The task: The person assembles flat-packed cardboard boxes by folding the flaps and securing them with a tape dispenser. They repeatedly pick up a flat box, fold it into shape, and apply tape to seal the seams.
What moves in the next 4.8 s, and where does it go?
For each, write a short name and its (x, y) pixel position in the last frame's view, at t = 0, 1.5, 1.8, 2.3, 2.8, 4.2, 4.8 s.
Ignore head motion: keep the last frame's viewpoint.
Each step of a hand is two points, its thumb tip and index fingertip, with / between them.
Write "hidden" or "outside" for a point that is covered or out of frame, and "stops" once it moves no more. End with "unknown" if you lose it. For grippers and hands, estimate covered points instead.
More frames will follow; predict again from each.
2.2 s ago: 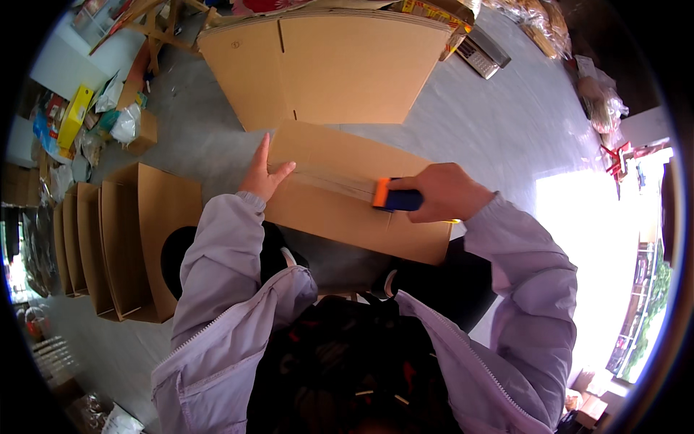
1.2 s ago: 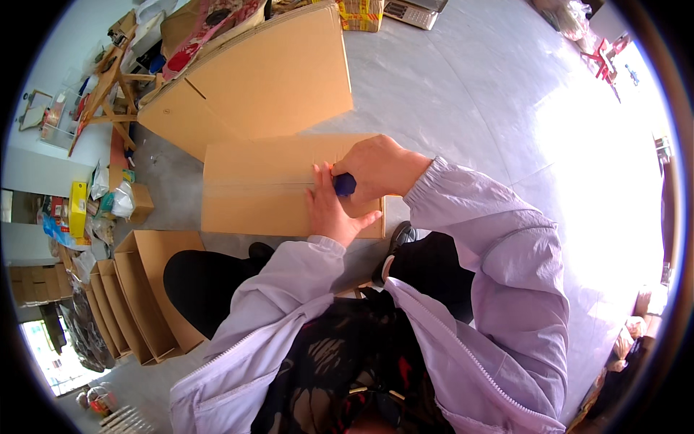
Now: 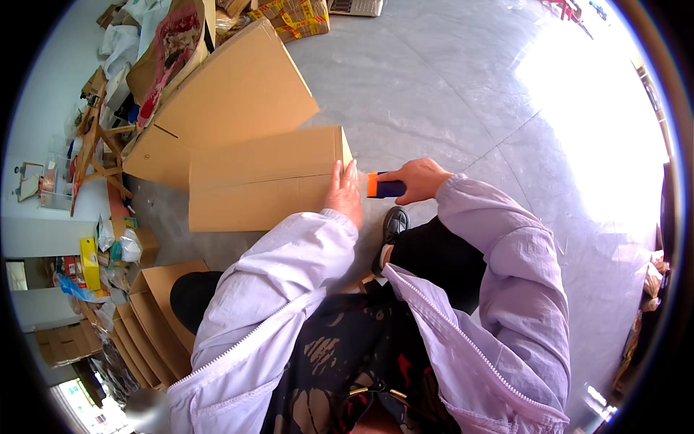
orange and blue tape dispenser: (386, 186) (351, 153) (388, 142) (205, 50) (286, 121) (266, 167) (291, 159)
brown cardboard box: (269, 180) (195, 209) (181, 237) hidden (128, 319) (189, 300) (163, 342)
left hand: (349, 199)/(354, 173) (195, 197)/(204, 201) (193, 212)/(211, 208) (139, 375)/(126, 368) (161, 296)/(153, 293) (249, 259)/(248, 262) (173, 274)/(170, 274)
right hand: (402, 200)/(380, 179) (366, 149)/(352, 143) (415, 147)/(390, 131) (220, 48)/(195, 38) (299, 111)/(275, 105) (267, 159)/(259, 153) (300, 148)/(284, 150)

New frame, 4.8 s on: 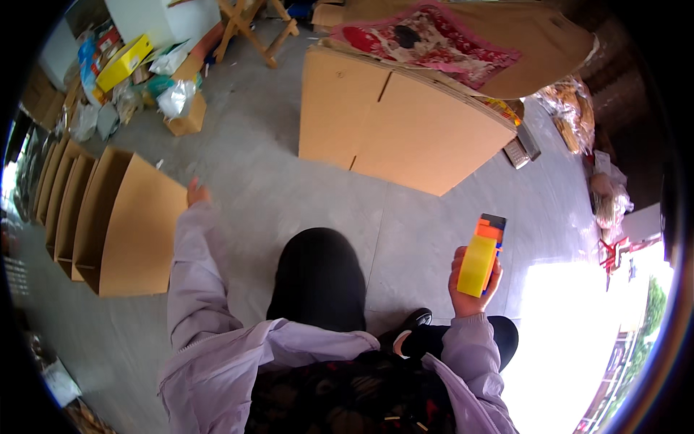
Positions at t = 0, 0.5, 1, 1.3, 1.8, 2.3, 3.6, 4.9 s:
orange and blue tape dispenser: (480, 256) (474, 260) (473, 261) (477, 260) (492, 243) (480, 240) (476, 228) (521, 279)
brown cardboard box: (398, 125) (398, 125) (406, 129) (402, 147) (397, 228) (393, 259) (400, 250) (428, 263)
brown cardboard box: hidden hidden hidden (418, 108) (415, 168) (384, 199) (408, 138) (408, 138)
left hand: (207, 175)/(203, 170) (394, 98)/(403, 78) (390, 98)/(402, 82) (392, 120)/(395, 107) (406, 231)/(405, 226) (324, 180)/(337, 169) (400, 238)/(396, 234) (354, 236)/(365, 191)
right hand: (498, 262)/(480, 245) (492, 266)/(476, 250) (489, 268)/(476, 252) (493, 270)/(481, 253) (515, 246)/(496, 233) (496, 245)/(483, 230) (494, 230)/(478, 222) (534, 287)/(526, 275)

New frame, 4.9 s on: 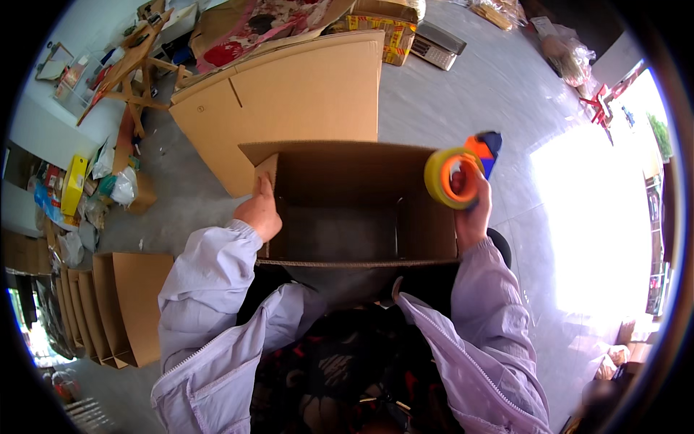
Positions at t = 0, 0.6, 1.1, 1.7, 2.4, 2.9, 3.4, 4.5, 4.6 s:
orange and blue tape dispenser: (461, 171) (377, 211) (391, 110) (381, 188) (367, 209) (345, 208) (314, 213) (303, 211) (308, 211)
brown cardboard box: (352, 206) (342, 219) (339, 207) (339, 220) (341, 218) (329, 222) (329, 222) (320, 221) (323, 221)
left hand: (271, 219)/(262, 177) (296, 283)/(293, 258) (281, 234)/(267, 194) (269, 207)/(252, 191) (269, 209)/(258, 188) (311, 191)/(325, 190) (206, 191)/(214, 195) (285, 204)/(267, 189) (282, 205)/(264, 190)
right hand: (481, 173)/(466, 164) (382, 229)/(388, 205) (397, 121)/(400, 107) (390, 193)/(390, 179) (382, 231)/(380, 196) (365, 231)/(359, 193) (333, 232)/(312, 202) (321, 224)/(302, 202) (328, 225)/(309, 203)

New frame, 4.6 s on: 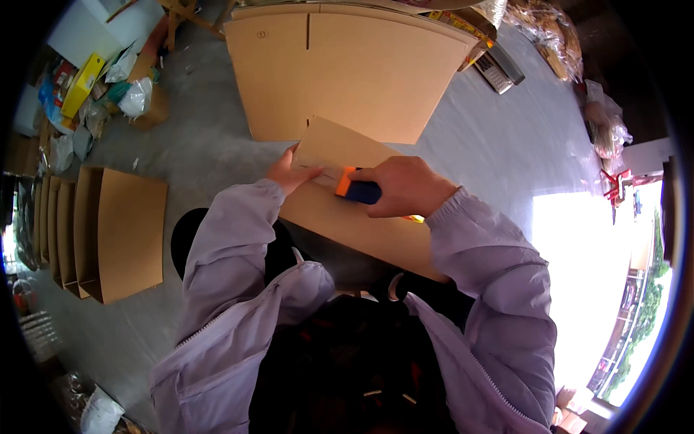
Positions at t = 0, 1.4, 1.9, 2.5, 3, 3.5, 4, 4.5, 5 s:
orange and blue tape dispenser: (359, 188) (466, 239) (457, 252) (451, 260) (467, 213) (444, 212) (447, 214) (547, 190) (430, 88)
brown cardboard box: (363, 201) (395, 202) (383, 176) (341, 163) (363, 174) (355, 173) (357, 172) (375, 147) (138, 152)
left hand: (321, 169)/(300, 146) (434, 270)/(435, 215) (413, 241)/(432, 208) (407, 208)/(409, 209) (433, 251)/(442, 247) (341, 140)/(332, 113) (286, 108)/(279, 116) (163, 199)/(177, 161) (110, 317)/(98, 301)
right hand: (378, 209)/(360, 179) (475, 255)/(460, 229) (462, 267)/(455, 242) (427, 255)/(429, 247) (487, 219)/(473, 203) (459, 218)/(448, 206) (458, 223)/(447, 212) (534, 209)/(520, 177) (460, 95)/(440, 75)

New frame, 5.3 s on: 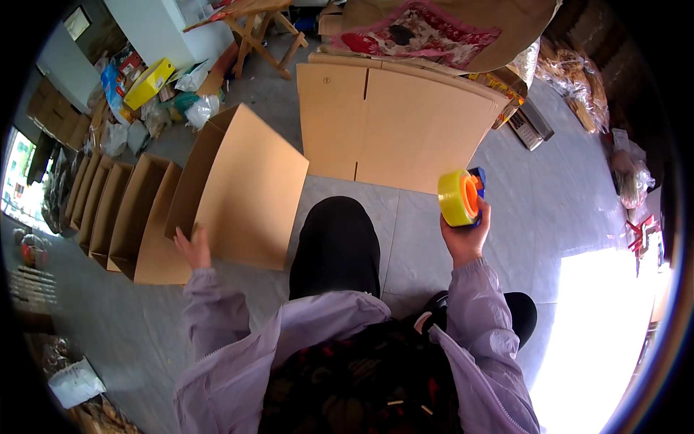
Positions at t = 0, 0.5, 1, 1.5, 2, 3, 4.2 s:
orange and blue tape dispenser: (462, 196) (463, 221) (456, 222) (464, 239) (480, 228) (511, 214) (544, 234)
brown cardboard box: (239, 187) (244, 179) (199, 234) (185, 241) (184, 219) stops
brown cardboard box: (396, 128) (396, 128) (396, 128) (396, 128) (396, 128) (402, 192) (452, 223)
left hand: (193, 229)/(178, 225) (251, 237)/(242, 230) (212, 289)/(202, 279) (214, 267)/(211, 264) (319, 115)/(321, 98) (400, 212)/(393, 207) (371, 199)/(394, 154)
right hand: (480, 197)/(467, 184) (481, 221)/(468, 210) (474, 222)/(458, 211) (482, 239)/(467, 228) (499, 233)/(485, 222) (525, 226)/(512, 213) (547, 246)/(544, 234)

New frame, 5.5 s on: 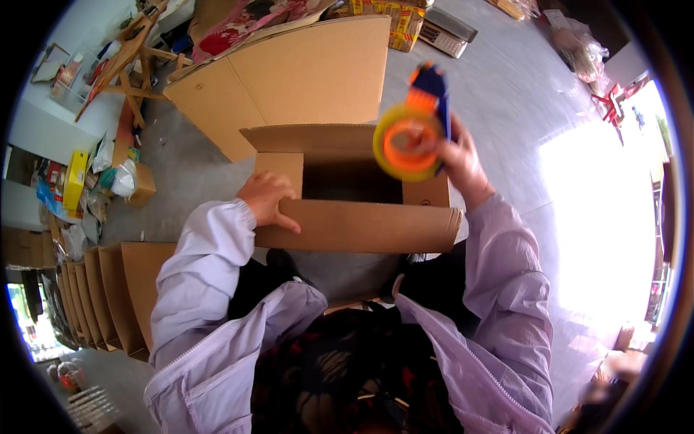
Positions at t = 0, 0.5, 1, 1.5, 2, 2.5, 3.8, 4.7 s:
orange and blue tape dispenser: (414, 128) (414, 161) (480, 158) (461, 156) (381, 191) (368, 193) (324, 187) (415, 198)
left hand: (295, 231)/(291, 196) (287, 196)/(263, 174) (280, 183)/(262, 164) (279, 185)/(266, 161) (276, 183)/(264, 160) (333, 177)/(345, 179) (292, 181)/(280, 164) (372, 244)/(366, 192)
right hand: (426, 142)/(420, 117) (424, 162)/(419, 153) (487, 164)/(480, 159) (467, 167)/(466, 160) (405, 213)/(398, 181) (391, 216)/(375, 174) (344, 202)/(324, 177) (433, 210)/(411, 186)

